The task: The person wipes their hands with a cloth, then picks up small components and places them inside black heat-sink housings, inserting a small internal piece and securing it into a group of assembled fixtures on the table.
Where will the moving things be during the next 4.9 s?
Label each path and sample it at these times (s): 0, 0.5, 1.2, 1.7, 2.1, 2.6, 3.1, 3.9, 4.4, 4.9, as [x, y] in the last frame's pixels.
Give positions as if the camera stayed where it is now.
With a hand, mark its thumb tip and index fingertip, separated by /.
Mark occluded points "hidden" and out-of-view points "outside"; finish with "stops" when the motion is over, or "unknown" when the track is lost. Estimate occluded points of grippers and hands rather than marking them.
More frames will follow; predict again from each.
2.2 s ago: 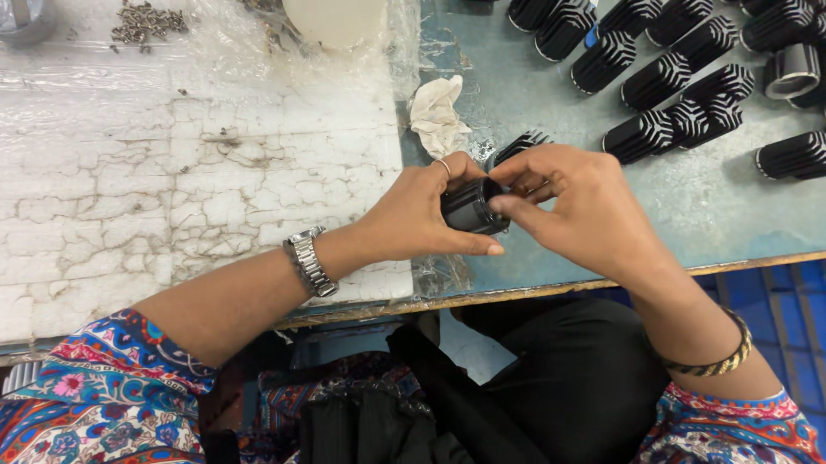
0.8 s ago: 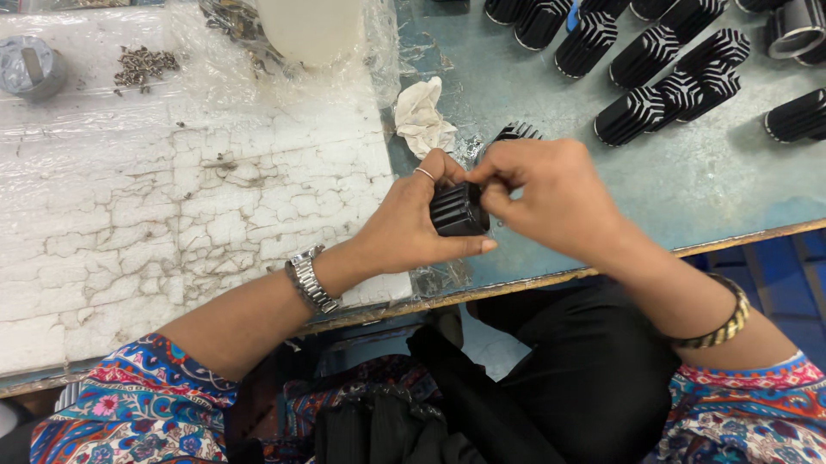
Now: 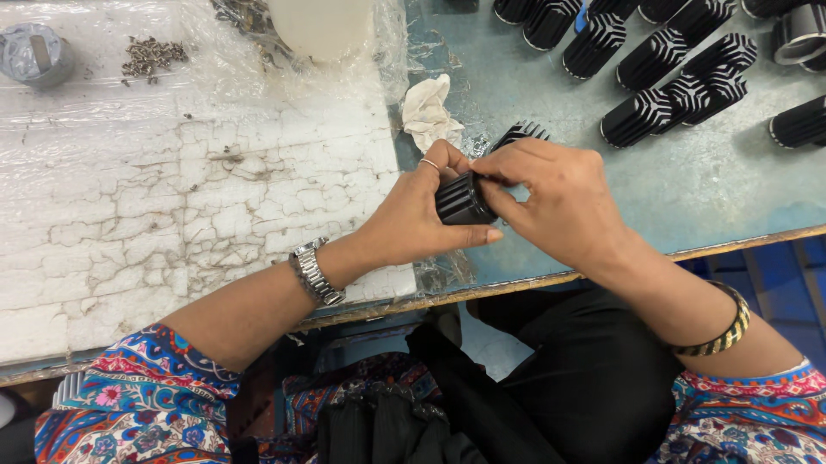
black finned heat-sink housing: [465, 201] [469, 201] [468, 210] [464, 215] [467, 222] [468, 219] [471, 222] [470, 227] [470, 206] [470, 200]
left hand: [493, 238]/[466, 177] [499, 235]/[471, 176] [494, 246]/[474, 191] [491, 247]/[482, 202] [475, 232]/[485, 222] [487, 264]/[483, 210] [487, 264]/[474, 243] [482, 265]/[467, 243] [483, 231]/[479, 182] [486, 229]/[475, 170]
right hand: [483, 184]/[479, 165] [493, 176]/[473, 163] [493, 207]/[481, 169] [492, 207]/[480, 179] [504, 212]/[518, 165] [494, 227]/[494, 173] [509, 216]/[508, 193] [580, 237]/[571, 226] [536, 187]/[525, 180] [493, 194]/[485, 161]

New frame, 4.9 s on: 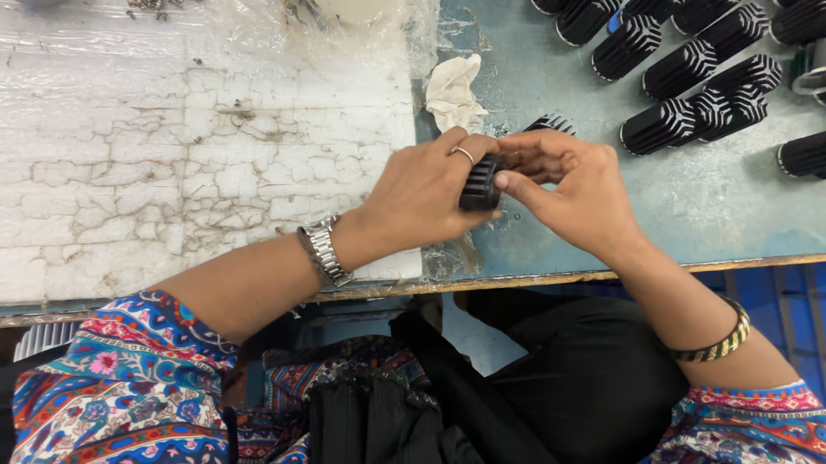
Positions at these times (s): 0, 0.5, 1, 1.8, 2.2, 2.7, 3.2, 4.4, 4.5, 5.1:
black finned heat-sink housing: [480, 183] [484, 183] [478, 176] [462, 158] [470, 170] [476, 169] [476, 184] [480, 186] [480, 183] [483, 193]
black tape strip: hidden hidden [508, 168] [511, 216] stops
left hand: [493, 215]/[490, 152] [479, 204]/[480, 157] [477, 199]/[478, 149] [475, 188]/[474, 128] [479, 196]/[476, 139] [476, 197]/[485, 136] [489, 210]/[481, 154] [499, 227]/[480, 157] [500, 228]/[482, 158] [500, 235]/[482, 167]
right hand: [505, 179]/[501, 144] [514, 166]/[513, 151] [522, 173]/[527, 163] [510, 167]/[504, 152] [514, 160]/[507, 137] [497, 174]/[499, 150] [498, 181]/[498, 143] [509, 172]/[496, 143] [505, 185]/[500, 151] [497, 181]/[495, 143]

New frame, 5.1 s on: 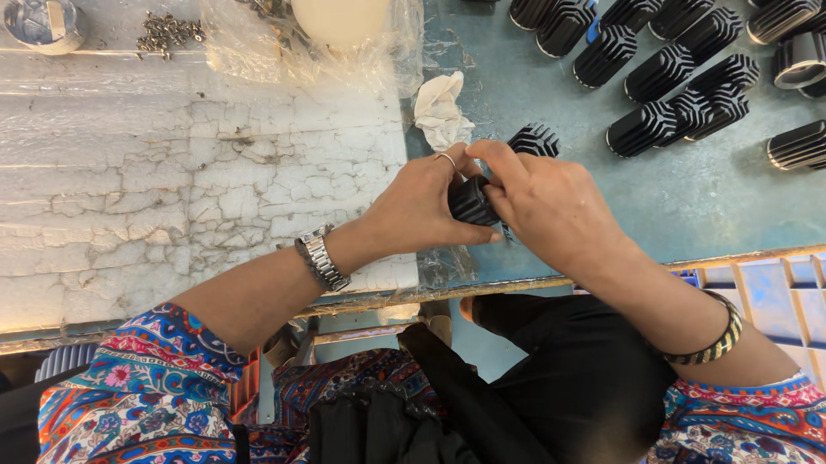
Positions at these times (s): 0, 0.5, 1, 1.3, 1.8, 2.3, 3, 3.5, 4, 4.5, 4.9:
left hand: [491, 241]/[471, 176] [488, 240]/[477, 182] [485, 251]/[474, 195] [487, 244]/[469, 195] [485, 242]/[472, 197] [480, 240]/[464, 200] [483, 246]/[466, 198] [477, 238]/[467, 179] [483, 228]/[481, 174] stops
right hand: [485, 189]/[480, 152] [500, 184]/[523, 152] [494, 210]/[500, 145] [488, 196]/[478, 142] [495, 190]/[513, 168] [512, 178]/[521, 151] [494, 181]/[504, 163] [533, 185]/[527, 145] [491, 207]/[486, 180] [492, 201]/[488, 181] [495, 186]/[489, 170]

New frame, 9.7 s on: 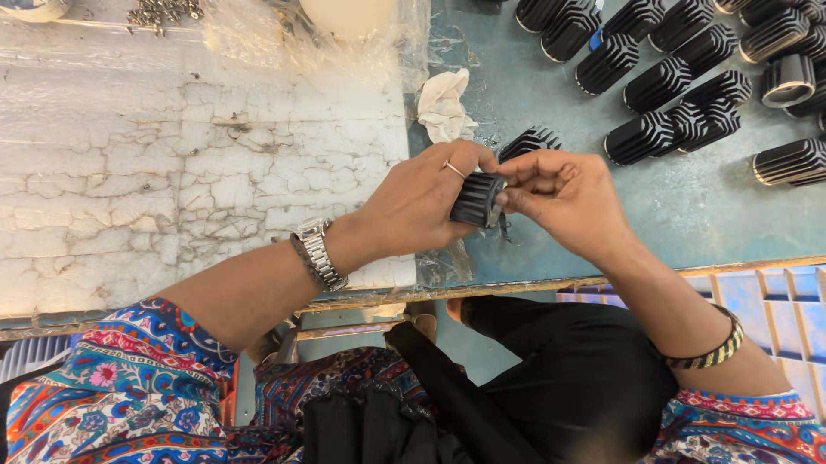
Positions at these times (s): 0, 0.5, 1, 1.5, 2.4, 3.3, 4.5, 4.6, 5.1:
black finned heat-sink housing: [478, 200] [474, 197] [472, 202] [462, 191] [457, 202] [462, 185] [466, 178] stops
yellowish tape scrap: hidden hidden hidden [502, 177] [517, 199] stops
left hand: [479, 224]/[486, 165] [481, 225]/[488, 168] [473, 240]/[485, 178] [452, 218]/[482, 171] [471, 234]/[469, 194] [479, 212]/[475, 158] [473, 195]/[486, 145] [476, 198]/[490, 143] [481, 208]/[481, 145]
right hand: [504, 197]/[496, 174] [508, 194]/[497, 170] [513, 196]/[502, 185] [525, 184]/[511, 166] [535, 173]/[526, 159] [494, 184]/[486, 170] [517, 169]/[503, 142] [514, 170]/[499, 139] [505, 171]/[497, 149]

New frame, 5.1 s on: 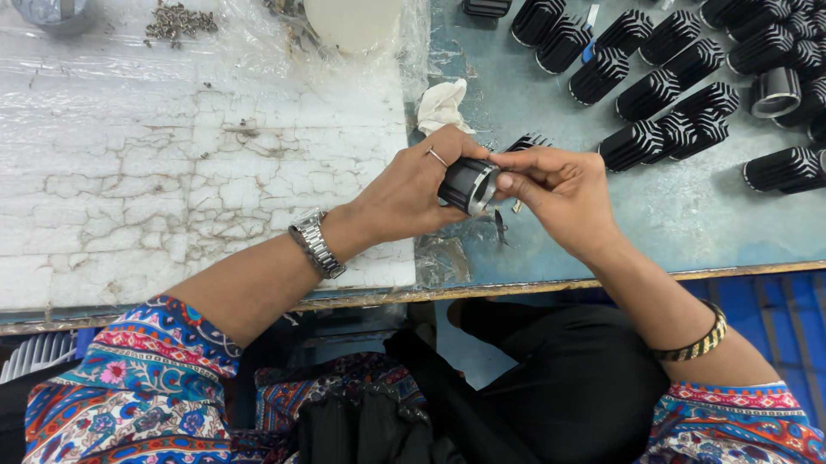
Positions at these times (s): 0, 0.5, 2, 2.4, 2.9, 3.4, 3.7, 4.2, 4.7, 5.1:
black finned heat-sink housing: [470, 186] [463, 191] [460, 171] [454, 162] [441, 146] [455, 164] stops
left hand: [479, 215]/[479, 154] [479, 217]/[467, 160] [480, 213]/[461, 139] [481, 206]/[458, 132] [471, 180]/[446, 112] [470, 188]/[470, 131] [481, 190]/[465, 140] [470, 191]/[465, 143] [472, 189]/[467, 146] [469, 185]/[466, 139]
right hand: [503, 179]/[495, 158] [500, 187]/[486, 161] [505, 178]/[504, 159] [503, 191]/[512, 177] [520, 177]/[517, 162] [500, 162]/[486, 165] [484, 178]/[482, 164] [485, 180]/[480, 165] [490, 169]/[480, 164] [491, 164]/[476, 156]

